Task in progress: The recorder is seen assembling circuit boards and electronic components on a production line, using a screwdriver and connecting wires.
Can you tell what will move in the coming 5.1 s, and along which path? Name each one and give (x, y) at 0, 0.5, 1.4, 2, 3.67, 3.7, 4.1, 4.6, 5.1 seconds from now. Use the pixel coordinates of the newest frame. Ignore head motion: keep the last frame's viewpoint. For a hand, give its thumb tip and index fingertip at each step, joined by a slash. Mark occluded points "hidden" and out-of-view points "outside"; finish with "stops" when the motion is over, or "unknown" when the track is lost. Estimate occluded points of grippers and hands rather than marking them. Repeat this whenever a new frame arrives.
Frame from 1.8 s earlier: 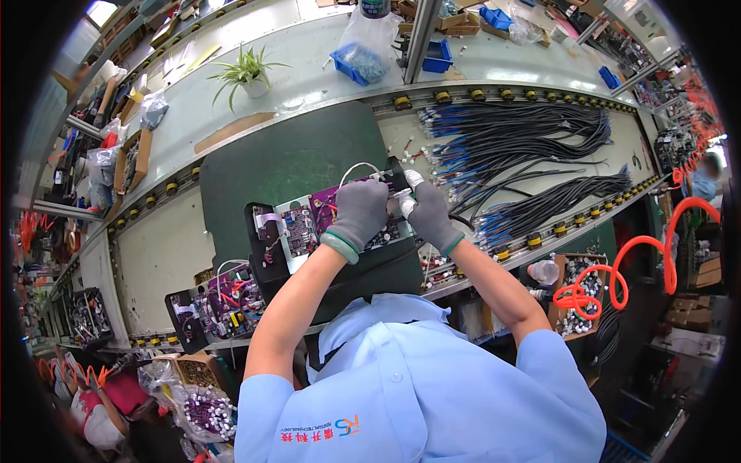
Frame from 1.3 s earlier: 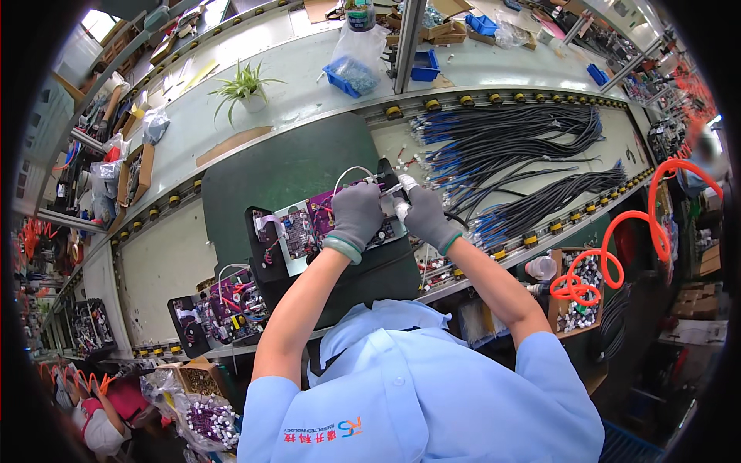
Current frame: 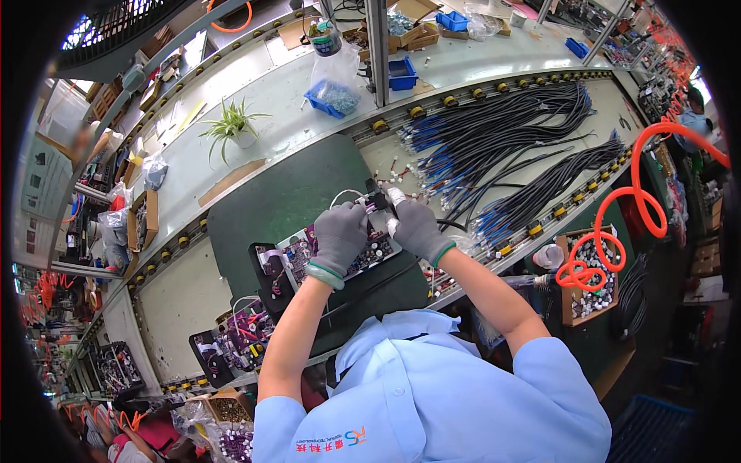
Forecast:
chassis with purple circuit board: (322, 245) (323, 245) (330, 252) (339, 253) (335, 247) (335, 247) (325, 251) stops
bunch of white zip ties: hidden hidden hidden hidden (440, 314) (434, 315) (407, 299) (394, 259) (390, 218)
left hand: (366, 216)/(360, 218) (364, 220)/(358, 225) (347, 233)/(342, 227) (339, 227)/(335, 225) (409, 266)/(426, 274) (409, 267)/(426, 275) (379, 230)/(377, 212) (386, 232)/(384, 224) (388, 233)/(384, 230)
right hand: (386, 216)/(388, 184) (384, 216)/(386, 196) (432, 272)/(438, 248) (509, 308)/(514, 304) (436, 309)/(426, 295) (430, 315)/(419, 302) (417, 297)/(403, 282) (409, 254)/(394, 238) (393, 235)/(383, 216)

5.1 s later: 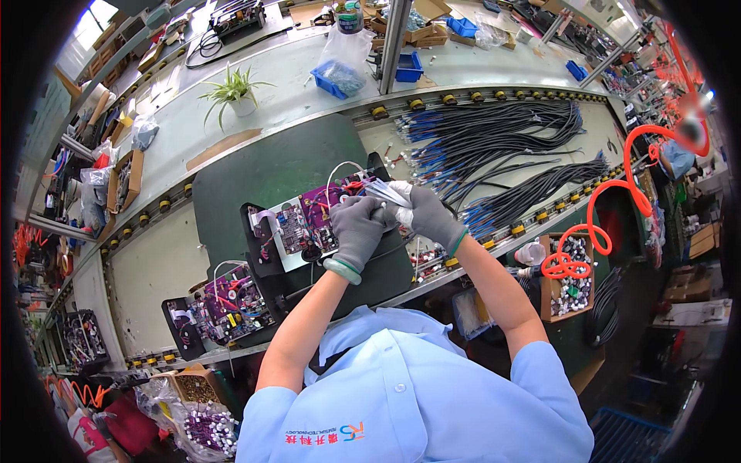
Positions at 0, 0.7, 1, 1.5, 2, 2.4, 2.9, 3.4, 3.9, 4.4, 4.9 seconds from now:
bunch of white zip ties: (388, 193) (395, 191) (371, 199) (369, 213) (409, 180) (375, 227) (365, 203) (390, 129) (350, 178) (332, 174) (332, 171)
left hand: (382, 210)/(378, 206) (382, 208)/(380, 206) (380, 209)/(377, 205) (382, 211)/(379, 207) (381, 216)/(381, 209) (383, 219)/(378, 208) (386, 214)/(383, 207) (340, 182)/(332, 177) (325, 197)/(327, 194) (324, 196)/(326, 192) (323, 197)/(315, 186)
right hand: (389, 210)/(381, 190) (395, 205)/(384, 193) (394, 209)/(385, 193) (389, 207)/(378, 194) (400, 200)/(395, 198) (389, 214)/(383, 203) (386, 196)/(382, 189) (394, 148)/(381, 147) (371, 187)/(367, 182) (327, 196)/(323, 203) (341, 187)/(336, 182)

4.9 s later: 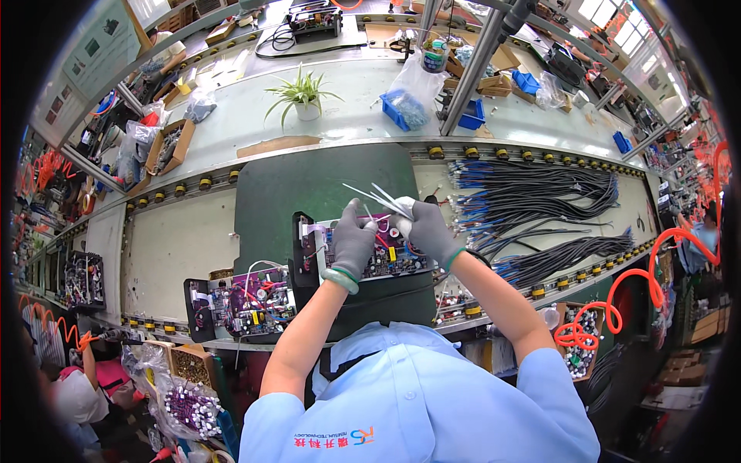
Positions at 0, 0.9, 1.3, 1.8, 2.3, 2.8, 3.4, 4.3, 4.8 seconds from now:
bunch of white zip ties: (388, 203) (368, 207) (365, 207) (380, 215) (301, 273) (275, 285) (261, 272) (262, 263) (251, 260)
left hand: (370, 223)/(364, 210) (374, 222)/(375, 216) (378, 221)/(375, 221) (354, 226)/(346, 212) (255, 278)/(249, 283) (256, 276)/(264, 271) (257, 275)/(252, 252) (259, 274)/(264, 270) (261, 275)/(265, 270)
right hand: (393, 220)/(389, 213) (381, 219)/(377, 210) (382, 217)/(383, 213) (392, 229)/(385, 237) (317, 285)/(318, 290) (275, 297)/(278, 305) (263, 284)/(258, 274) (255, 291)/(252, 281) (250, 277)/(256, 286)

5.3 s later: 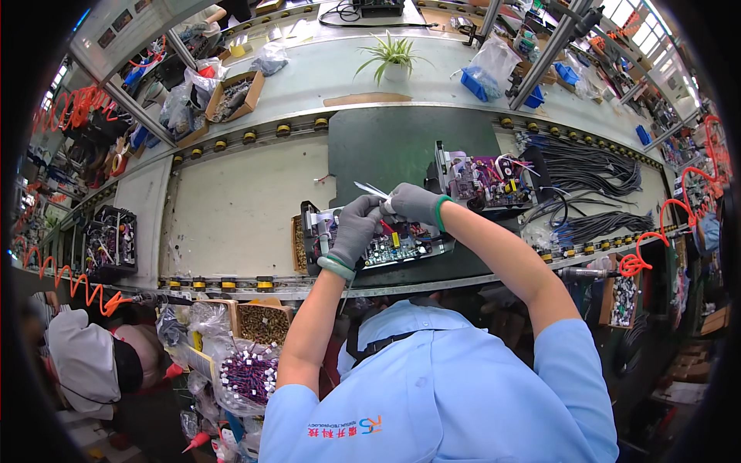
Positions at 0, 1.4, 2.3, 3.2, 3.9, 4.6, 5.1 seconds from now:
bunch of white zip ties: (374, 192) (430, 248) (432, 259) (418, 233) (437, 214) (421, 234) (463, 244)
left hand: (382, 206)/(386, 202) (427, 251)/(430, 254) (422, 238)/(428, 215) (424, 223)/(422, 220) (426, 234)/(424, 226) (436, 232)/(431, 227) (431, 247)/(434, 242)
right hand: (390, 216)/(389, 218) (427, 263)/(420, 276) (428, 261)/(429, 255) (439, 239)/(443, 235) (437, 233)/(431, 218) (443, 237)/(439, 222) (459, 267)/(454, 272)

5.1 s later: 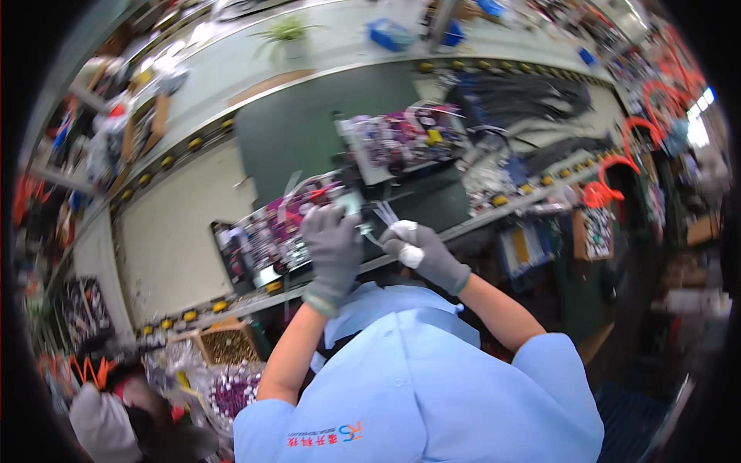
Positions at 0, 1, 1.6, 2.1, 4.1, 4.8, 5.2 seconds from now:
chassis with purple circuit board: (289, 234) (270, 238) (275, 236) (266, 242) (278, 238) stops
red-handled cutting pliers: hidden (500, 191) (500, 191) (500, 191) (500, 191) (489, 192) (446, 211)
left hand: (355, 228)/(356, 221) (315, 225)/(312, 219) (322, 226)/(317, 221) (308, 223)/(303, 219) (330, 220)/(327, 218) (337, 215)/(335, 212) (333, 210)/(331, 212)
right hand: (387, 244)/(385, 249) (481, 224)/(478, 217) (465, 198)/(465, 193) (530, 255)/(526, 251) (459, 175)/(459, 180) (498, 183)/(495, 186) (442, 236)/(445, 199)

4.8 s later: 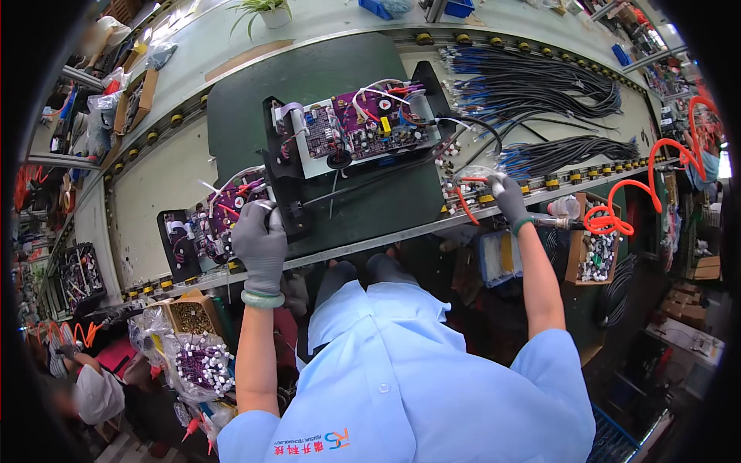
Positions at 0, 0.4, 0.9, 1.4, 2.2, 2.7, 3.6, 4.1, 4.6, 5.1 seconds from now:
red-handled cutting pliers: (465, 193) (404, 211) (374, 241) (261, 275) (220, 235) (211, 257) (238, 280) (334, 253) (349, 194) (354, 193)
left hand: (273, 208)/(271, 206) (271, 203)/(271, 204) (272, 195)/(280, 203) (270, 195)/(283, 195) (226, 175)/(230, 175) (222, 177)/(226, 175) (265, 262)/(271, 262) (334, 266)/(335, 265) (345, 184)/(351, 186) (344, 192)/(351, 192)
right hand: (489, 179)/(487, 181) (411, 231)/(420, 191) (387, 252)/(384, 224) (284, 253)/(271, 251) (240, 208)/(225, 217) (241, 227)/(231, 232) (279, 261)/(280, 248) (388, 241)/(378, 229) (380, 192)/(383, 180) (389, 196)/(393, 185)

